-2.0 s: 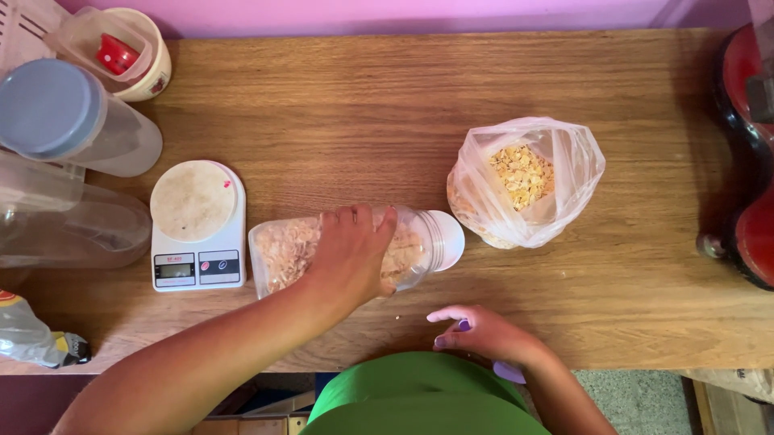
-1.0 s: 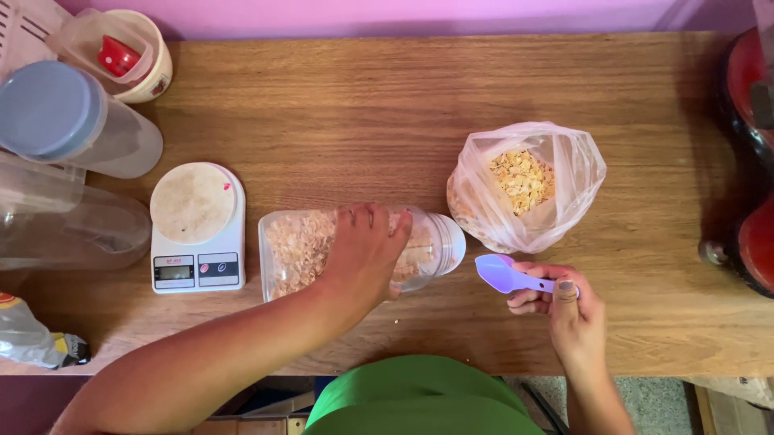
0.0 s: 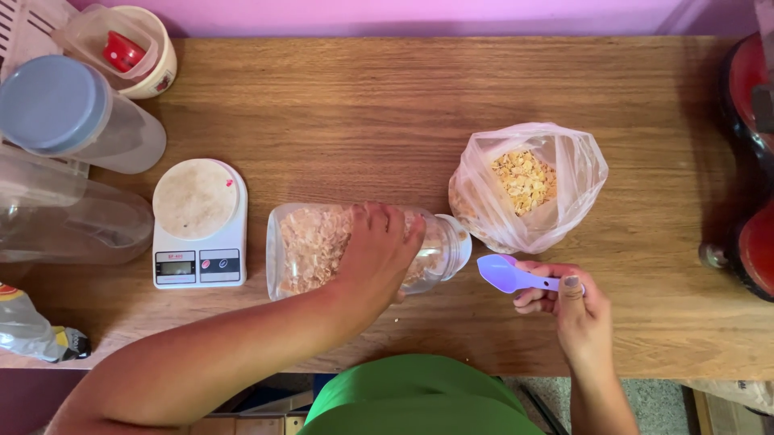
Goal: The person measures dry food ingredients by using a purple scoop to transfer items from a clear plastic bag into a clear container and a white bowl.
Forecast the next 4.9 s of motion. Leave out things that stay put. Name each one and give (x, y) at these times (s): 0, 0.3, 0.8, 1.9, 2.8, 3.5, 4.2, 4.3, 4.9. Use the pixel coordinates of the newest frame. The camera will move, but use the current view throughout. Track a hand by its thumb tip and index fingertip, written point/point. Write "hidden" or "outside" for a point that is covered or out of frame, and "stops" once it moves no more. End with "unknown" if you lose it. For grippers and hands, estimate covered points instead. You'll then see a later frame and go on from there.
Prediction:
clear plastic jar of cereal: (360, 250) (363, 250) (360, 251) (361, 250) (361, 170) (367, 170) stops
purple plastic scoop: (519, 278) (521, 279) (526, 279) (530, 279) (513, 295) (488, 269) (478, 267) (470, 271) (455, 264)
round white lid: (449, 244) (449, 244) (449, 244) (449, 244) (449, 244) (438, 246) (418, 251) (413, 254) (403, 261)
left hand: (403, 299)/(419, 217) (403, 298)/(424, 217) (400, 296)/(411, 214) (376, 302)/(362, 211) (364, 224)/(304, 154) (411, 255)/(409, 251) (402, 256)/(396, 247) (400, 259)/(394, 249) (393, 261)/(387, 255)
right hand: (571, 277)/(539, 276) (574, 278)/(542, 276) (582, 277)/(546, 276) (593, 275)/(555, 279) (578, 290)/(543, 295) (513, 282)/(502, 280) (514, 284)/(502, 280) (504, 290)/(491, 284) (502, 264)/(488, 269)

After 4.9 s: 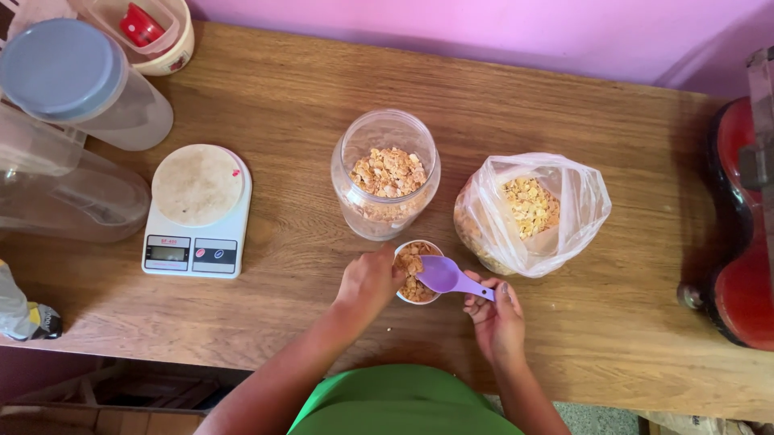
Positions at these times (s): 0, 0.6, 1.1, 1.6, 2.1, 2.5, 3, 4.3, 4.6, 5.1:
purple plastic scoop: (455, 279) (488, 283) (599, 241) (576, 230) (551, 235) (597, 281) hidden (518, 356) (495, 387) (546, 321)
round white lid: (418, 272) (410, 274) (410, 281) (410, 281) (410, 281) (410, 281) (410, 281) (401, 297) (440, 364) (555, 268)
clear plastic bag of cereal: (531, 214) (531, 214) (531, 214) (527, 211) (497, 225) (497, 229) (486, 229) stops
left hand: (394, 269)/(388, 263) (383, 272)/(377, 272) (461, 258)/(519, 244) (447, 232)/(464, 232) (460, 239)/(465, 237) (485, 266)/(464, 260) (482, 265)/(451, 240) (420, 318)/(393, 259) (452, 387)/(431, 282) (464, 279)/(467, 239)
right hand: (501, 285)/(486, 288) (548, 289)/(532, 291) (645, 263)/(639, 266) (622, 253)/(612, 251) (585, 262)/(587, 260) (616, 298)/(613, 289) (494, 252)/(510, 202) (502, 312)/(499, 301) (468, 387)/(486, 275) (555, 304)/(603, 213)

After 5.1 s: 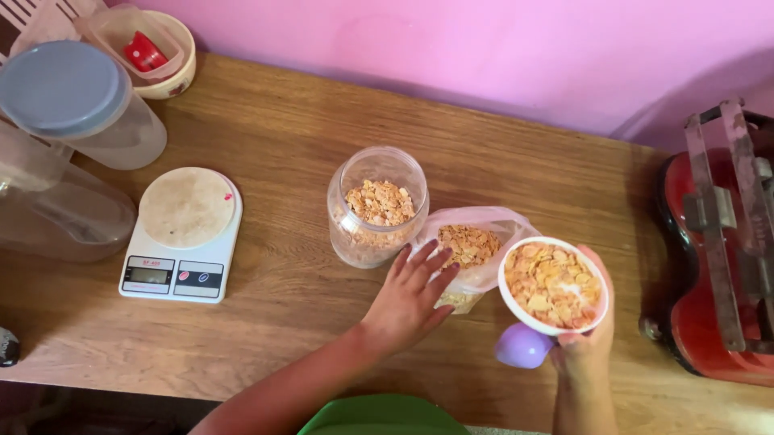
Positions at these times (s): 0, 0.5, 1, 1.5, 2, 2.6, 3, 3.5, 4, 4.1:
purple plastic scoop: (530, 344) (543, 327) (547, 317) (554, 294) (553, 293) (580, 285) (600, 279) (503, 367) (502, 357) (508, 369)
round white lid: (553, 285) (517, 251) (507, 250) (507, 245) (507, 245) (496, 244) (495, 245) (470, 297) (386, 324) (396, 322)
left hand: (452, 304)/(457, 266) (445, 287)/(454, 289) (449, 285)/(452, 294) (451, 287)/(454, 295) (451, 285)/(453, 294) (453, 288)/(456, 295) (451, 295)/(459, 296) (411, 313)/(434, 310) (362, 324)/(356, 344) (372, 319)/(363, 335)
right hand: (538, 327)/(576, 246) (517, 307)/(570, 238) (503, 304)/(556, 236) (500, 301)/(556, 233) (499, 300)/(555, 234) (493, 283)/(519, 239) (549, 269)/(499, 247) (477, 364)/(513, 274) (479, 344)/(482, 351) (485, 333)/(492, 343)

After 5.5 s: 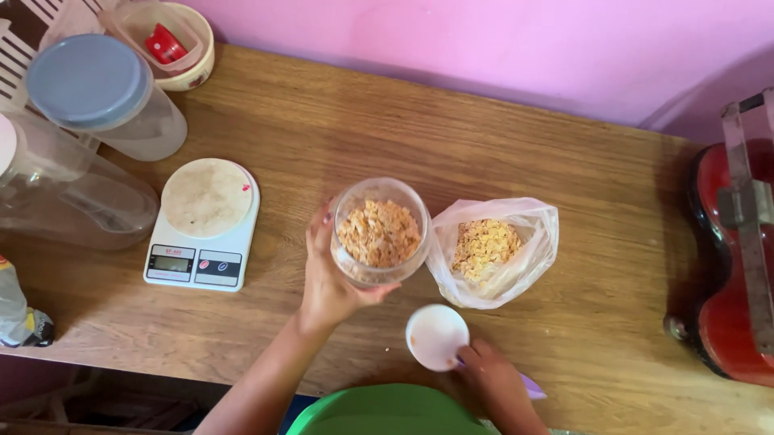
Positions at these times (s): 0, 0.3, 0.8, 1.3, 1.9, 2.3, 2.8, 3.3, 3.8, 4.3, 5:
clear plastic jar of cereal: (379, 236) (385, 246) (392, 262) (390, 257) (412, 269) (411, 268) (405, 257) (404, 260) (406, 260) (393, 255) (389, 274)
purple plastic scoop: (518, 381) (585, 406) (631, 335) (444, 312) (444, 274) (450, 313) (466, 297) (465, 292) (474, 298) (553, 281) (559, 276)
round white lid: (438, 337) (527, 327) (557, 302) stops
left hand: (398, 286)/(330, 219) (403, 303)/(339, 232) (408, 320)/(366, 275) (395, 301)/(365, 252) (421, 302)/(439, 307) (426, 305)/(428, 296) (416, 319)/(399, 269) (415, 324)/(401, 277) (419, 322)/(407, 279) (404, 312)/(370, 255) (402, 332)/(347, 261)
right hand: (455, 368)/(461, 359) (528, 362)/(533, 357) (644, 355)/(646, 331) (458, 354)/(464, 340) (454, 316)/(443, 308) (481, 318)/(454, 300) (504, 311)/(486, 290) (500, 310)/(485, 284) (507, 315)/(493, 292) (594, 322)/(584, 291) (583, 305)/(583, 292)

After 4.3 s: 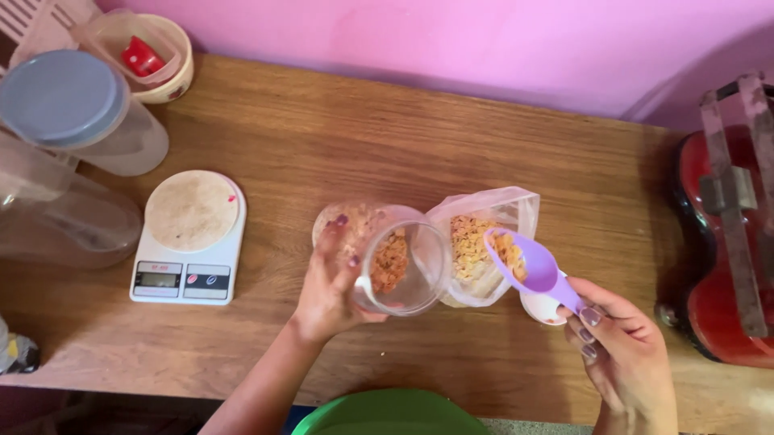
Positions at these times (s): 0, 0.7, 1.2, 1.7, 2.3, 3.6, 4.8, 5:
clear plastic jar of cereal: (382, 257) (384, 276) (385, 289) (382, 287) (383, 295) (386, 284) stops
purple plastic scoop: (542, 275) (548, 270) (537, 268) (534, 265) (522, 253) (556, 271) (408, 306) (401, 307)
left hand: (396, 314)/(357, 260) (395, 335)/(334, 267) (388, 353)/(334, 283) (388, 353)/(333, 284) (392, 350)/(335, 287) (387, 347)/(342, 284) (387, 315)/(383, 308) (389, 326)/(380, 307)
right hand: (584, 314)/(573, 284) (573, 297)/(572, 284) (558, 299)/(557, 281) (553, 298)/(552, 281) (550, 293)/(537, 281) (582, 313)/(583, 304) (435, 336)/(417, 320) (435, 339)/(412, 323)

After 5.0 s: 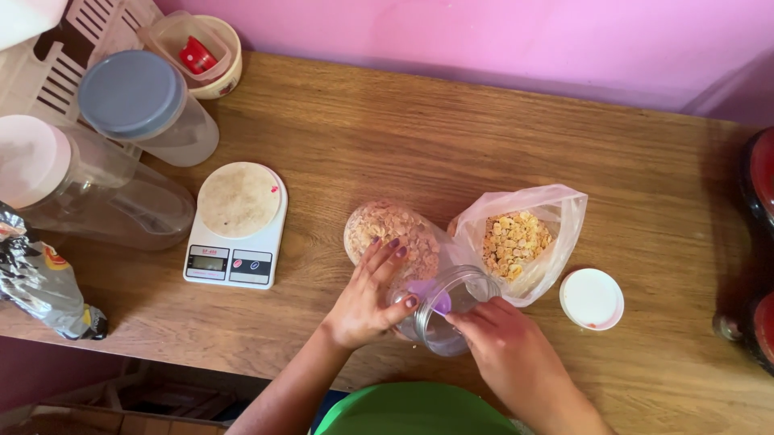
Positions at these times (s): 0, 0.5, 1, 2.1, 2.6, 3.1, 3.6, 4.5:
clear plastic jar of cereal: (418, 273) (411, 270) (406, 259) (399, 262) (416, 285) (412, 243) (422, 233) (426, 232)
purple plastic scoop: (435, 301) (441, 321) (475, 300) (598, 291) (601, 296) (598, 255) (600, 249) (597, 232)
left hand: (423, 319)/(415, 299) (393, 340)/(385, 287) (406, 318)/(373, 254) (404, 318)/(357, 258) (422, 343)/(373, 281) (417, 303)/(364, 226) (443, 280)/(389, 186) (441, 280)/(400, 191)
right hand: (470, 335)/(447, 317) (482, 317)/(468, 315) (540, 293)/(530, 297) (680, 284)/(649, 283) (702, 286)/(668, 287) (723, 263)/(674, 264) (728, 269)/(678, 265) (691, 244)/(655, 245)

